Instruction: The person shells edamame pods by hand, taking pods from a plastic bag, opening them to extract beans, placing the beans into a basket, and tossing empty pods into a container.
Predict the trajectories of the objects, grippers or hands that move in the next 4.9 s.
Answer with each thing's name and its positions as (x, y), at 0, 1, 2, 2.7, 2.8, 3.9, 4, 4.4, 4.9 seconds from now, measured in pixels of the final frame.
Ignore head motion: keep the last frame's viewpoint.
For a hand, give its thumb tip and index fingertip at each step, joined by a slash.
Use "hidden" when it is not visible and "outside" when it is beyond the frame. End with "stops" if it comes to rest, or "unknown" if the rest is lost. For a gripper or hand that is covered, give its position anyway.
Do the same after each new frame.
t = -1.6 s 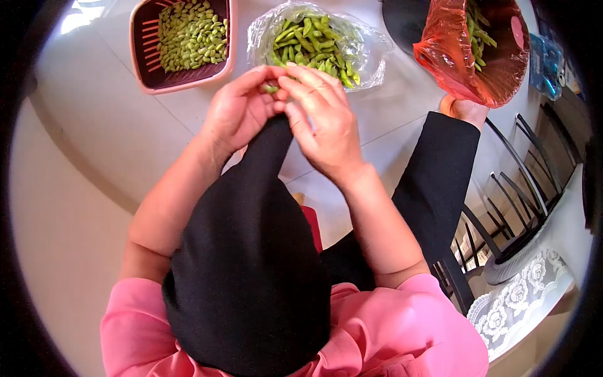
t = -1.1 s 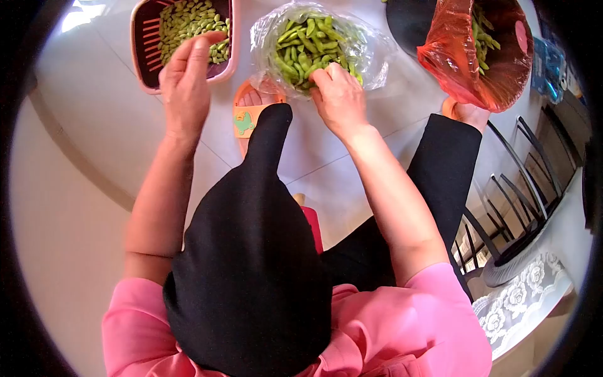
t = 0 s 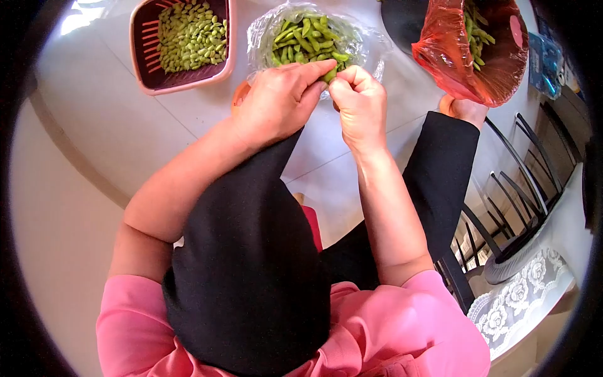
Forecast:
green edamame pod: hidden hidden (341, 57) (324, 72) (325, 75) (321, 101) (315, 104) (314, 93) (322, 108)
left hand: (321, 84)/(332, 62) (305, 80)/(312, 80) (223, 42)/(234, 28) (317, 87)/(320, 66) (317, 92)/(319, 70) (314, 103)/(312, 98) (313, 109)/(313, 99) (314, 100)/(314, 85) (312, 112)/(319, 94)
right hand: (329, 82)/(330, 86) (330, 80)/(325, 84) (347, 63)/(357, 62) (329, 82)/(323, 85) (328, 83)/(322, 84) (326, 100)/(338, 109) (320, 107)/(333, 116) (323, 93)/(331, 102) (329, 95)/(321, 104)

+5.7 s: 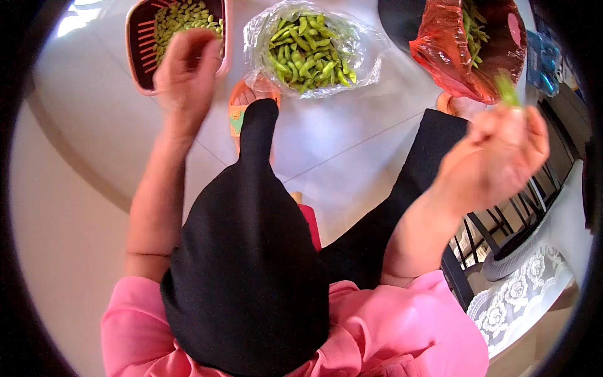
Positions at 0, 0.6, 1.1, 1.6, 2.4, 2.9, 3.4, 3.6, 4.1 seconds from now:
green edamame pod: hidden hidden (314, 75) (305, 77) (313, 89) (301, 76) (310, 93) (305, 88) (304, 98)
left hand: (217, 45)/(212, 37) (269, 64)/(275, 53) (306, 90)/(306, 73) (301, 91)/(299, 76) (308, 90)/(311, 91) (292, 78)/(294, 74) (301, 85)/(309, 86) (298, 87)/(311, 89) (299, 99)/(304, 103)
right hand: (516, 112)/(529, 113) (305, 74)/(309, 64) (322, 71)/(318, 70) (311, 84)/(309, 85) (325, 82)/(331, 94) (300, 93)/(304, 95) (304, 95)/(311, 94) (304, 98)/(308, 99) (303, 107)/(312, 107)

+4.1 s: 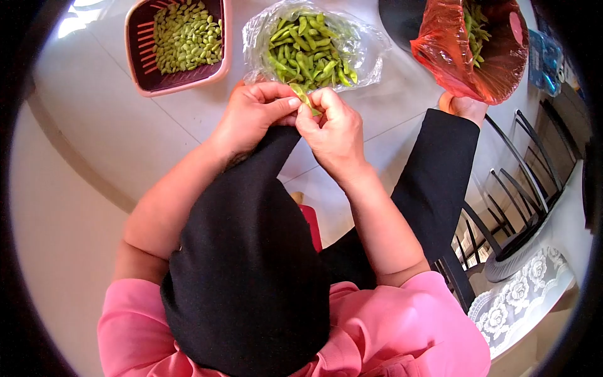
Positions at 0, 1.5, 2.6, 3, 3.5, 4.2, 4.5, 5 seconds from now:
green edamame pod: hidden (316, 54) (304, 75) (304, 93) (305, 95) (306, 89) (321, 94) (321, 94)
left hand: (298, 99)/(303, 103) (287, 74)/(290, 54) (298, 93)/(292, 82) (292, 89)/(301, 98) (295, 92)/(293, 93) (294, 84)/(298, 93) (290, 82)/(297, 100) (299, 86)/(304, 112)
right hand: (302, 107)/(312, 107) (321, 53)/(321, 50) (304, 84)/(311, 88) (320, 86)/(328, 91) (312, 87)/(308, 90) (315, 80)/(307, 86) (319, 83)/(316, 79) (303, 92)/(300, 94)

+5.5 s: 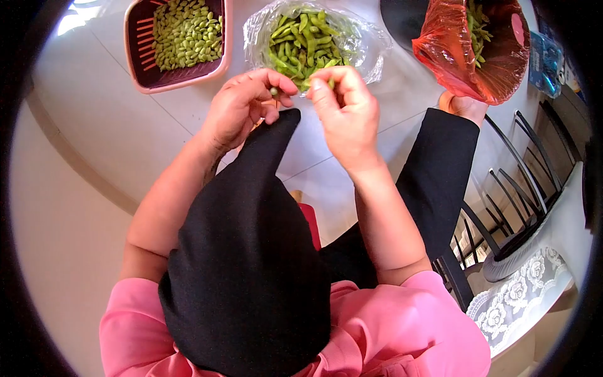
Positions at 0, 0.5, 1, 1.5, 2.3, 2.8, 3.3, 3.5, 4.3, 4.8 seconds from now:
green edamame pod: (325, 84) (319, 93) (329, 87) (317, 97) (551, 85) hidden hidden hidden hidden hidden
green edamame pod: hidden hidden hidden hidden hidden hidden (294, 41) (312, 60) (314, 68) (316, 79)
left hand: (276, 87)/(289, 89) (314, 106)/(314, 101) (309, 94)/(302, 104) (307, 98)/(303, 115) (180, 50)/(198, 52) (272, 69)/(283, 54) (291, 53)/(292, 43) (310, 59)/(307, 50) (307, 85)/(305, 73) (304, 79)/(311, 91)
right hand: (313, 84)/(317, 83) (338, 68)/(329, 67) (316, 77)/(322, 71) (313, 86)/(315, 81) (554, 102)/(559, 98) (488, 68)/(491, 64) (345, 71)/(341, 64) (329, 59)/(319, 63) (317, 80)/(321, 82) (329, 82)/(331, 87)

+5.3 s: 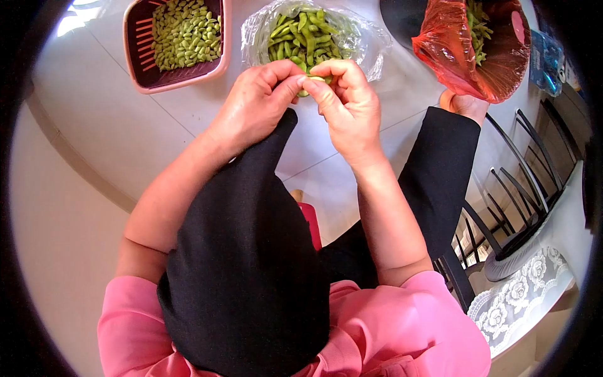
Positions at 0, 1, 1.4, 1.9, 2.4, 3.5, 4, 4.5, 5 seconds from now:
green edamame pod: (313, 83) (374, 33) hidden hidden hidden hidden hidden hidden hidden
green edamame pod: hidden hidden hidden hidden hidden (314, 69) (305, 84) (322, 79) (308, 73)
shelled edamame beans: hidden (359, 88) (377, 86) hidden hidden hidden hidden hidden hidden
left hand: (302, 81)/(300, 86) (363, 42)/(354, 40) (391, 25)/(389, 14) (169, 33)/(190, 30) (261, 57)/(267, 53) (308, 80)/(313, 68) (304, 81)/(310, 67) (302, 76)/(308, 69) (295, 65)/(302, 74)
right hand: (307, 83)/(315, 75) (366, 74)/(354, 68) (392, 74)/(371, 57) (343, 53)/(332, 46) (308, 69)/(312, 64) (316, 75)/(319, 78) (316, 72)/(313, 84) (305, 73)/(318, 76) (318, 62)/(308, 73)

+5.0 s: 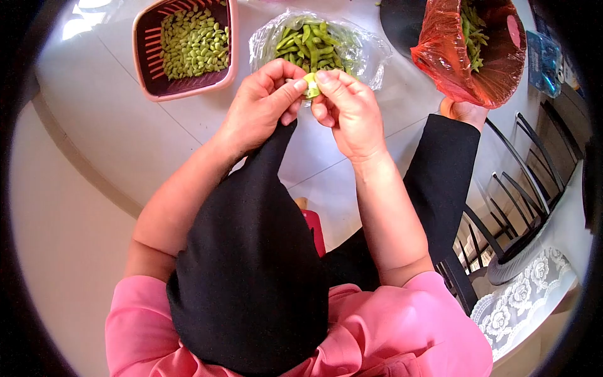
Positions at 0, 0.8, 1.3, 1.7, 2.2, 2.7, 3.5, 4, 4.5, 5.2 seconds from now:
green edamame pod: hidden hidden (308, 64) (328, 64) (314, 76) (310, 98) (311, 99) (311, 83) (316, 94) (312, 90)
left hand: (300, 77)/(306, 85) (183, 39)/(195, 37) (271, 69)/(279, 64) (311, 73)/(304, 54) (308, 89)/(307, 77) (304, 110)/(294, 113) (305, 90)/(309, 96) (300, 85)/(296, 78) (291, 76)/(295, 76) (303, 96)/(308, 85)
right hand: (321, 74)/(312, 84) (420, 62)/(427, 47) (301, 71)/(304, 62) (324, 70)/(317, 58) (317, 82)/(316, 84) (311, 105)/(316, 108) (324, 95)/(326, 102) (303, 87)/(305, 101) (330, 84)/(325, 105) (315, 83)/(316, 89)

